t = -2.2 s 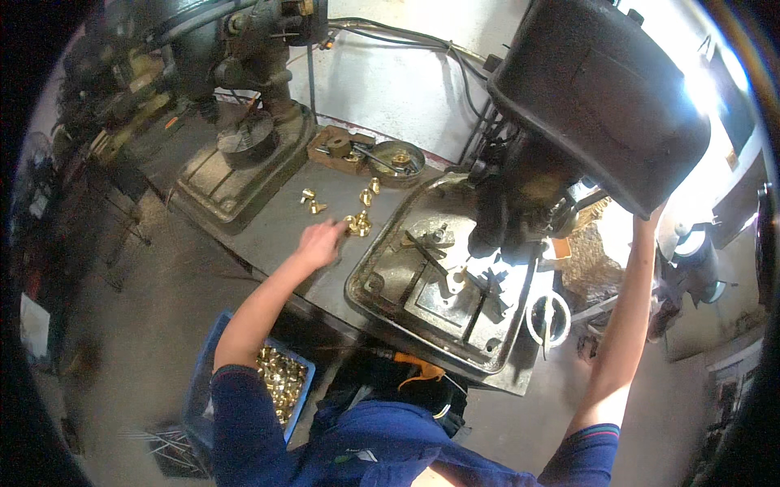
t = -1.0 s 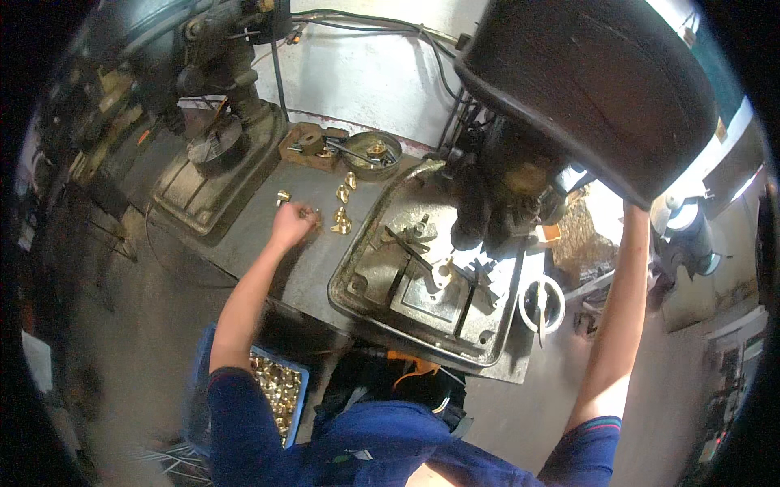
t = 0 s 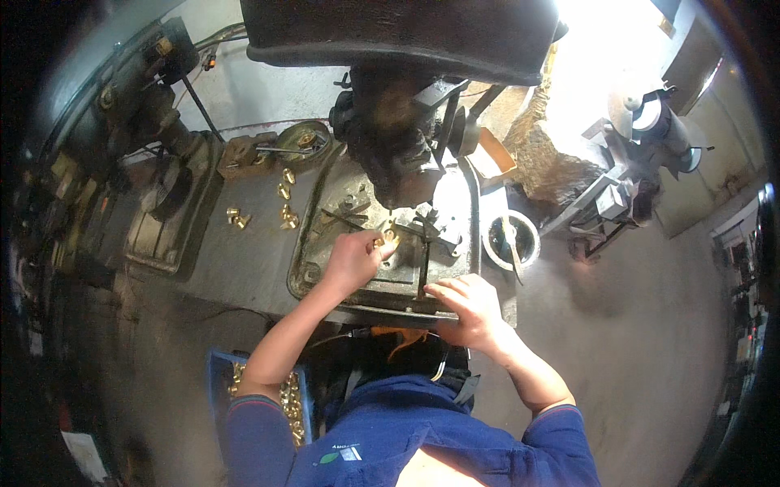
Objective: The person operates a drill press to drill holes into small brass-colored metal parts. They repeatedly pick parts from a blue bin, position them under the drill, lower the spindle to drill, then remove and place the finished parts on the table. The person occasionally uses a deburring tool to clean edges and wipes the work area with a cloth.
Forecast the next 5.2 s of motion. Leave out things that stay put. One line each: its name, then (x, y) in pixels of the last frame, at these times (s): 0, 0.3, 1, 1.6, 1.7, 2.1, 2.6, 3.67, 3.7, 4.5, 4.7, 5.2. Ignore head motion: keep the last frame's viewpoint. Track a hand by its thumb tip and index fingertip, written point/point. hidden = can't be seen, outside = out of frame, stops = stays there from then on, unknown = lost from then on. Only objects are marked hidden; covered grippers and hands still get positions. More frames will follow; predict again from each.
drill press feed lever: (485, 101) (485, 101) (501, 97) (514, 183) (513, 188) (509, 203) (501, 215) (495, 212) (496, 211) (510, 205) (516, 199) (536, 175)
brass fitting: (385, 239) (390, 230) stops
left hand: (390, 249)/(381, 240) (399, 236)/(388, 235) (404, 238)/(394, 224) (404, 253)/(397, 237) (404, 253)/(398, 238) (406, 257)/(396, 243) (405, 259)/(392, 249) (406, 258)/(392, 252) (405, 257)/(392, 251) (403, 259)/(391, 256) (405, 259)/(391, 255) (405, 256)/(393, 247)
right hand: (441, 326)/(431, 287) (464, 312)/(453, 279) (565, 41)/(555, 30) (570, 256)/(567, 262) (562, 261)/(560, 270) (532, 273)/(535, 286) (509, 273)/(513, 293) (498, 292)/(496, 286) (500, 292)/(498, 285) (521, 286)/(525, 276) (502, 290)/(529, 264) (523, 221)/(570, 218)

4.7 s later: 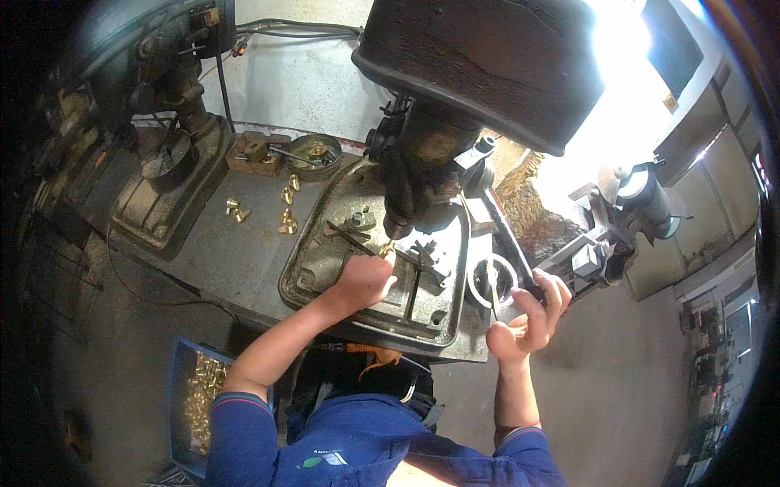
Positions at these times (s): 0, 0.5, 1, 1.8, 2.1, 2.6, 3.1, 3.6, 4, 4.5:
drill press feed lever: (513, 241) (536, 223) (510, 159) stops
brass fitting: (286, 229) (286, 229) (286, 229) (286, 229) (285, 227) (294, 234) (377, 278) (388, 251) stops
left hand: (395, 282)/(382, 276) (395, 280)/(386, 269) (386, 270)/(385, 264) (212, 368)/(211, 363) (285, 236)/(278, 233) (281, 231)/(287, 231) (352, 271)/(366, 264) (382, 267)/(384, 256) (394, 260)/(382, 258) (392, 270)/(385, 258)
right hand: (493, 315)/(517, 297) (522, 258)/(559, 260) (560, 117)/(574, 104) (564, 113)/(562, 98) (562, 108)/(559, 109) (536, 169)/(548, 149) (382, 337)/(385, 269) (435, 346)/(431, 312) (484, 308)/(476, 282) (575, 138)/(578, 108)

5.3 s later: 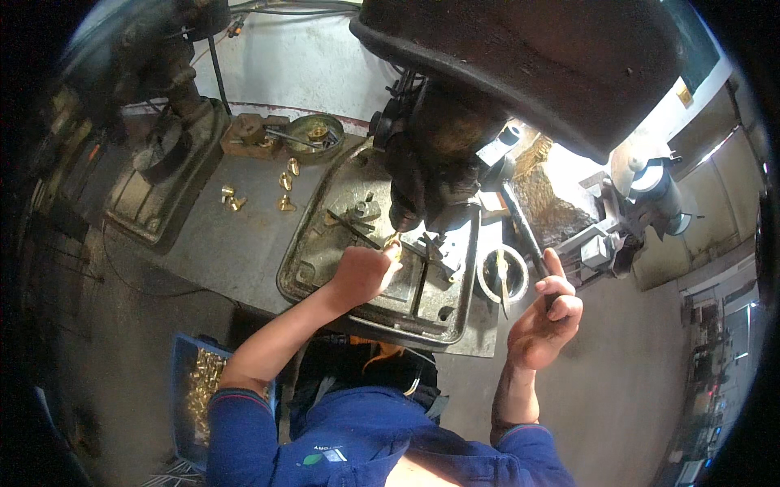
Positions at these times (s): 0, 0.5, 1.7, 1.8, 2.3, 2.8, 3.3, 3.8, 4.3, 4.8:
drill press feed lever: (526, 237) (512, 251) (493, 244) (494, 244) (507, 248) (527, 248) (549, 228) (566, 135) (555, 134) (537, 139)
left hand: (397, 268)/(394, 254) (398, 270)/(389, 259) (395, 271)/(387, 264) (396, 272)/(386, 263) (396, 274)/(385, 263) (396, 274)/(384, 265) (394, 271)/(387, 261) (398, 260)/(396, 255) (210, 370)/(204, 370) (233, 221)/(236, 209)
right hand: (544, 354)/(550, 312) (514, 309)/(518, 322) (484, 315)/(487, 315) (489, 320)/(491, 320) (502, 325)/(501, 324) (499, 331)/(529, 314) (542, 278)/(571, 274) (615, 120)/(633, 109) (607, 116)/(616, 103) (607, 104)/(603, 98)

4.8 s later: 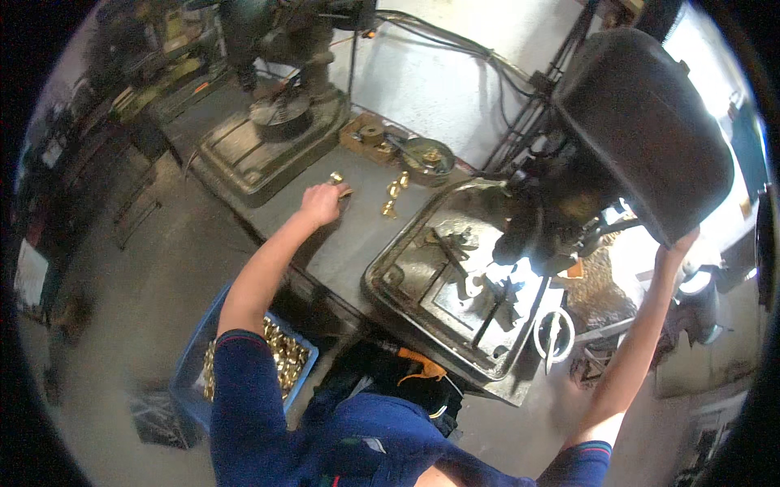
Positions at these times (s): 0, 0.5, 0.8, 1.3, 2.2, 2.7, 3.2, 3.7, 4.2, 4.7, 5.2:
drill press feed lever: (622, 225) (613, 228) (616, 227) (616, 227) (616, 227) (616, 227) (616, 227) (616, 227) (616, 229) (611, 291) (594, 310)
brass fitting: (344, 191) (374, 231) (400, 264) (457, 309) (456, 289) (462, 294) (480, 280) (479, 285) (485, 278) stops
left hand: (336, 205)/(341, 195) (341, 192)/(339, 191) (387, 250)/(394, 255) (440, 290)/(451, 298) (446, 296)/(443, 284) (447, 300)/(446, 289) (476, 290)/(468, 280) (480, 287)/(468, 279) (483, 293)/(480, 278) (474, 303)/(476, 287) (476, 303)/(468, 295)
right hand: (682, 208)/(680, 202) (674, 206)/(679, 197) (550, 334)/(581, 289) (443, 362)/(461, 312) (467, 330)/(488, 284) (468, 303)/(484, 271) (514, 370)/(513, 335) (586, 351)/(584, 320) (683, 229)/(689, 203) (608, 382)/(613, 365) (579, 369)/(577, 375)

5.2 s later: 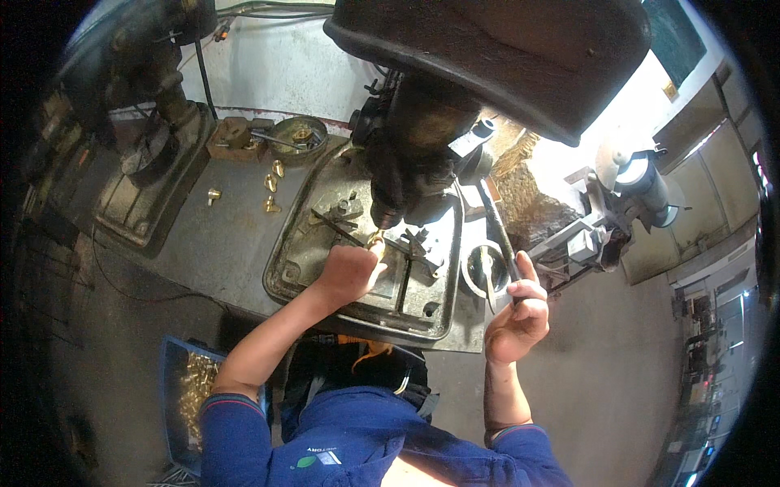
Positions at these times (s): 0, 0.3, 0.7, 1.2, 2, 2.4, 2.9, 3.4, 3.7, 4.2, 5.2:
drill press feed lever: (502, 241) (493, 243) (482, 242) (473, 240) (485, 244) (491, 240) (521, 233) (533, 152) (499, 144) (507, 145) (506, 146)
brass fitting: (375, 241) (376, 240) (376, 241) (377, 242) (375, 244) (374, 246) (375, 245) (375, 240) (307, 290) hidden hidden
brass fitting: (271, 205) (271, 205) (271, 205) (271, 205) (271, 205) (271, 205) (271, 205) (271, 205) (271, 205) (271, 205) (280, 228)
left hand: (383, 269)/(371, 264) (384, 270)/(369, 264) (384, 270)/(370, 263) (383, 270)/(376, 255) (378, 268)/(371, 253) (373, 265)/(373, 246) (377, 265)/(374, 250) (378, 254)/(376, 248) (302, 295)/(302, 289) (211, 332)/(206, 331) (272, 219)/(276, 227)
right hand: (510, 311)/(515, 314) (495, 302)/(500, 319) (477, 299)/(483, 315) (466, 305)/(467, 304) (487, 323)/(489, 311) (477, 323)/(496, 302) (502, 285)/(528, 289) (578, 143)/(595, 147) (553, 101)/(572, 77) (563, 99)/(576, 82) (548, 125)/(567, 94)

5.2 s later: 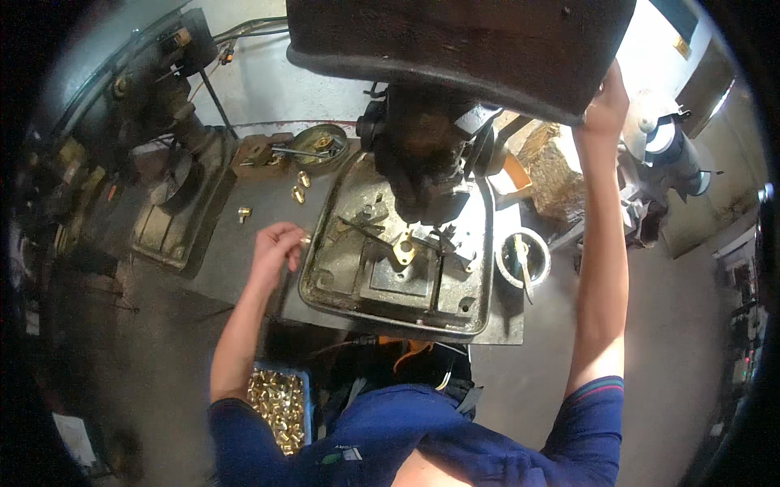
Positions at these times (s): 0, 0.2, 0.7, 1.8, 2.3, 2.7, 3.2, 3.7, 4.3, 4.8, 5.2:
drill press feed lever: (516, 127) (511, 118) (511, 118) (509, 120) (548, 161) (528, 217) (515, 227) (505, 228) (494, 229) (498, 229) (506, 233)
brass fitting: (305, 241) (374, 294) (392, 272) (401, 240) stops
left hand: (297, 234)/(302, 240) (353, 279)/(372, 282) (388, 263)/(390, 260) (408, 253)/(401, 240) (409, 268)/(404, 251) (408, 268)/(404, 249) (408, 270)/(404, 251) (408, 270)/(399, 258) (411, 268)/(403, 255) (411, 266)/(398, 258) (410, 267)/(398, 259)
right hand: (553, 97)/(567, 60) (434, 319)/(421, 255) (427, 352)/(415, 314) (579, 110)/(576, 71) (630, 183)/(618, 178) (568, 283)/(561, 293) (527, 294)/(534, 312) (508, 294)/(514, 313) (489, 304)/(491, 298) (501, 317)/(501, 308) (520, 321)/(516, 311)

